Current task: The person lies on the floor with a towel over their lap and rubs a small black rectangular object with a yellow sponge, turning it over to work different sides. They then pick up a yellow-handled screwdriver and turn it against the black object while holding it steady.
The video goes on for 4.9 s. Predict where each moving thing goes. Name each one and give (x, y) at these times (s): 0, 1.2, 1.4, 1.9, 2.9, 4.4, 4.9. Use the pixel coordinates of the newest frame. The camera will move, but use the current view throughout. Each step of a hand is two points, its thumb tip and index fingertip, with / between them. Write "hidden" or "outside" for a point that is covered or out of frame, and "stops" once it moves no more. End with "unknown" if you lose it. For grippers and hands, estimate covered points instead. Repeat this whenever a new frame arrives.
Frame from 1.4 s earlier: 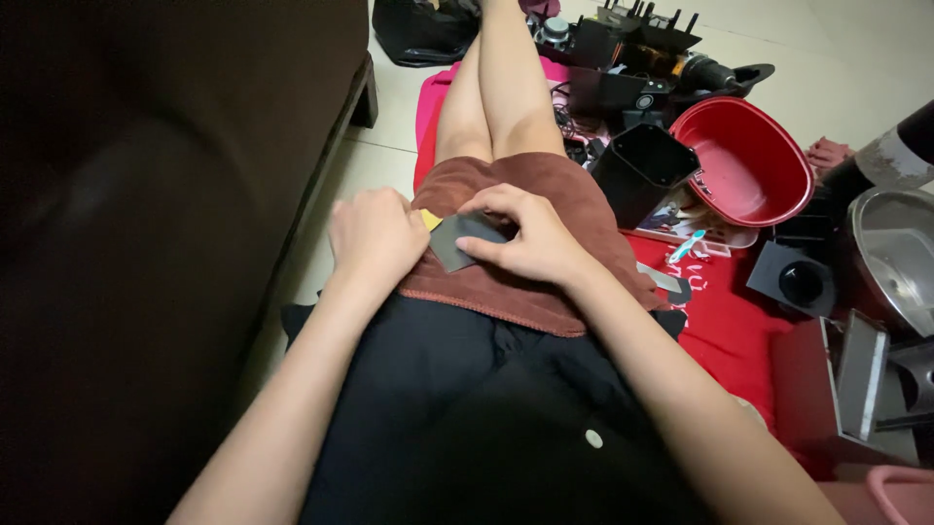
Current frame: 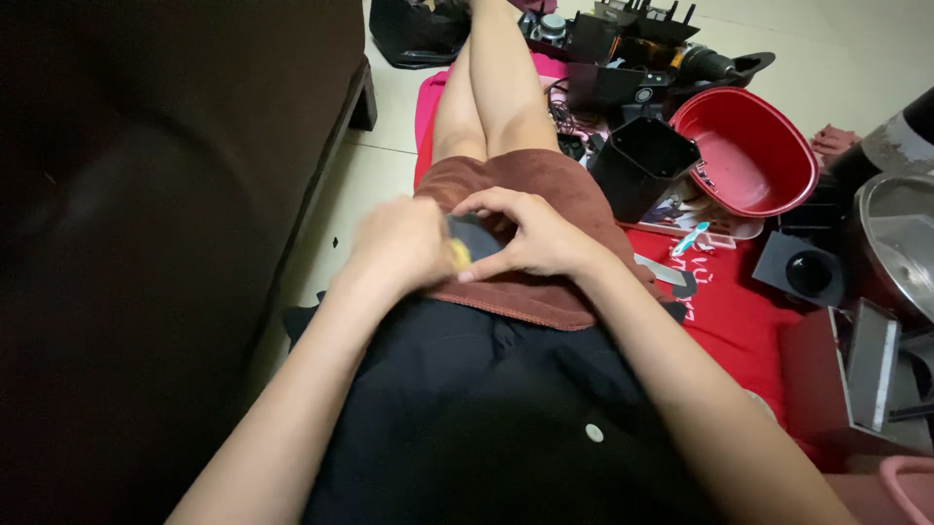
small black rectangular plate: (473, 238) (462, 226) (450, 231) stops
small yellow sponge: (458, 254) (456, 233) (456, 230) hidden hidden (453, 213) (460, 221)
left hand: (446, 249)/(426, 250) (454, 239)/(430, 210) (462, 261)/(437, 204) (460, 261)/(418, 205) (465, 262)/(421, 213) stops
right hand: (465, 283)/(459, 215) (459, 278)/(450, 220) (466, 275)/(459, 222) (474, 269)/(453, 213) (491, 240)/(453, 206) (484, 245)/(440, 215) (502, 255)/(450, 231)

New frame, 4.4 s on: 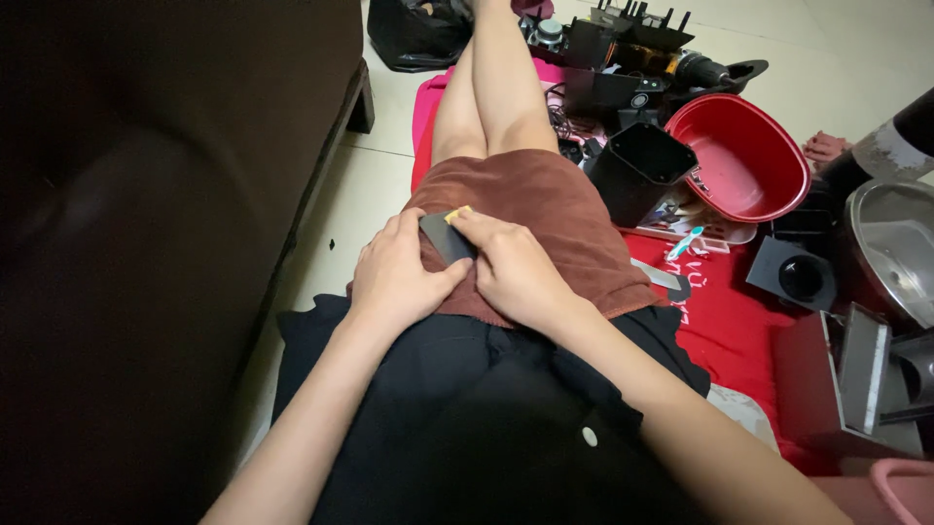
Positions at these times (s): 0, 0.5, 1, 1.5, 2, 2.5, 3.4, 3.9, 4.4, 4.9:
small yellow sponge: (454, 216) (461, 224) (445, 239) (438, 238) (461, 222) (455, 210) (450, 204) (461, 221) (452, 242) (466, 229)
right hand: (484, 248)/(441, 218) (502, 258)/(451, 234) (499, 262)/(441, 250) (496, 267)/(436, 249) (499, 259)/(457, 228) (498, 247)/(452, 212) (455, 235)/(444, 215) (461, 235)/(462, 247) (464, 231)/(478, 273) (476, 227)/(470, 244)

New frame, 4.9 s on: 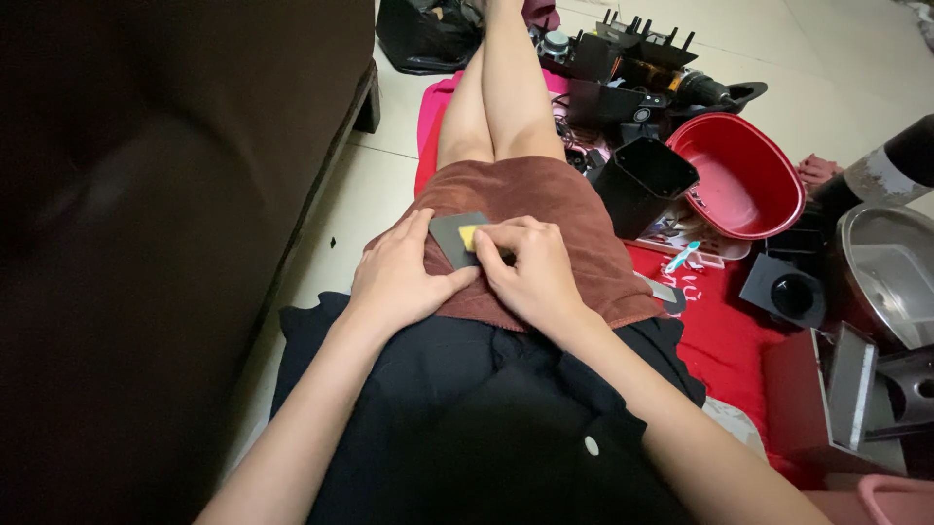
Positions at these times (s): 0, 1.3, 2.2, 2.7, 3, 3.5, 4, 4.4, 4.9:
small yellow sponge: (470, 236) (463, 248) (447, 224) (455, 241) (440, 227) (460, 236) (447, 237) (485, 219) (473, 249)
right hand: (480, 235)/(473, 252) (475, 234)/(475, 275) (462, 248)/(441, 232) (468, 240)/(471, 270) (446, 258)/(433, 235) (473, 238)/(464, 254) (467, 239)/(454, 257) (481, 230)/(479, 241) (488, 227)/(488, 276)

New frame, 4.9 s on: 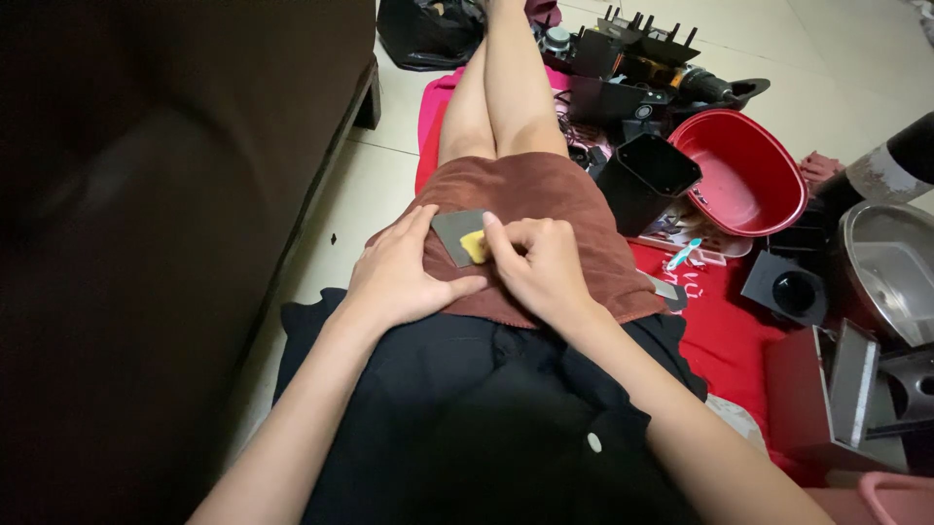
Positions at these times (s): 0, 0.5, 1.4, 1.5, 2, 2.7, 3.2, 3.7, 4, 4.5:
small yellow sponge: (474, 245) (457, 244) (474, 219) (461, 222) (457, 253) (481, 213) (469, 207) (453, 208) (449, 222) (475, 223)
left hand: (481, 281)/(431, 207) (483, 283)/(433, 209) (478, 278)/(428, 209) (477, 279)/(429, 209) (474, 282)/(429, 210) (484, 278)/(430, 208) (477, 280)/(422, 205) (475, 280)/(420, 205) (465, 269)/(429, 213) (461, 260)/(454, 214)
right hand: (490, 223)/(489, 273) (473, 243)/(474, 280) (465, 251)/(464, 232) (461, 259)/(450, 240) (467, 247)/(475, 284) (473, 246)/(467, 218) (456, 254)/(455, 215) (455, 240)/(447, 213) (456, 246)/(439, 233) (478, 237)/(473, 217)

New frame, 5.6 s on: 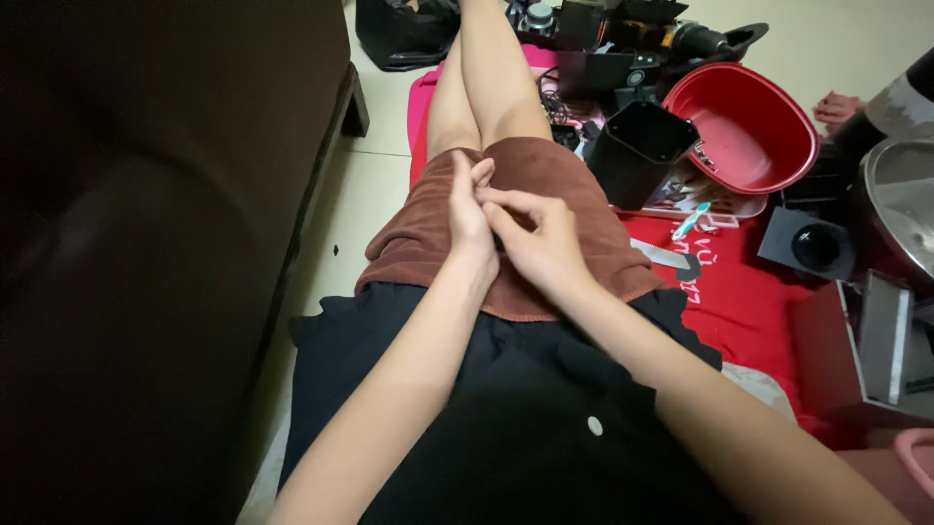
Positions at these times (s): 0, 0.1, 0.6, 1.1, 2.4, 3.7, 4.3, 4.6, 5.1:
small black rectangular plate: hidden hidden (483, 196) (468, 200) (452, 197) (460, 194) (465, 213) stops
left hand: (452, 149)/(487, 155) (444, 157)/(491, 158) (411, 159)/(467, 144) (390, 164)/(465, 151) (360, 165)/(446, 143) (379, 157)/(459, 142) (405, 142)/(490, 137) (403, 139)/(491, 136) (415, 145)/(493, 143)
right hand: (483, 206)/(472, 191) (477, 207)/(459, 190) (445, 236)/(437, 188) (432, 248)/(433, 204) (433, 256)/(422, 203) (428, 257)/(422, 201) (432, 246)/(447, 173) (443, 229)/(456, 164) (447, 231)/(457, 160)

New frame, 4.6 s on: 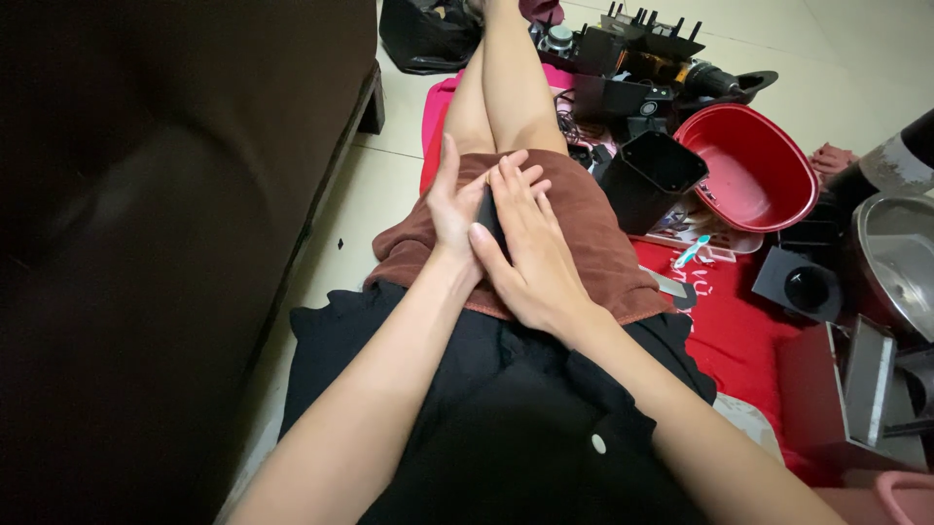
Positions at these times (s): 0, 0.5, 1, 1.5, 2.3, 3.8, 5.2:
small black rectangular plate: (490, 213) (494, 216) (481, 201) (493, 205) (484, 203) (507, 228) (516, 242)
small yellow sponge: hidden hidden (490, 188) (498, 182) (503, 183) hidden (526, 197)
left hand: (440, 139)/(521, 147) (451, 147)/(522, 154) (406, 142)/(494, 134) (433, 139)/(515, 138) (418, 141)/(495, 140) (468, 141)/(529, 158) (481, 149)/(520, 163)
right hand: (471, 233)/(490, 170) (475, 235)/(492, 166) (475, 230)/(490, 178) (480, 229)/(499, 172) (488, 220)/(504, 173) (533, 196)/(512, 185) (511, 196)/(521, 189)

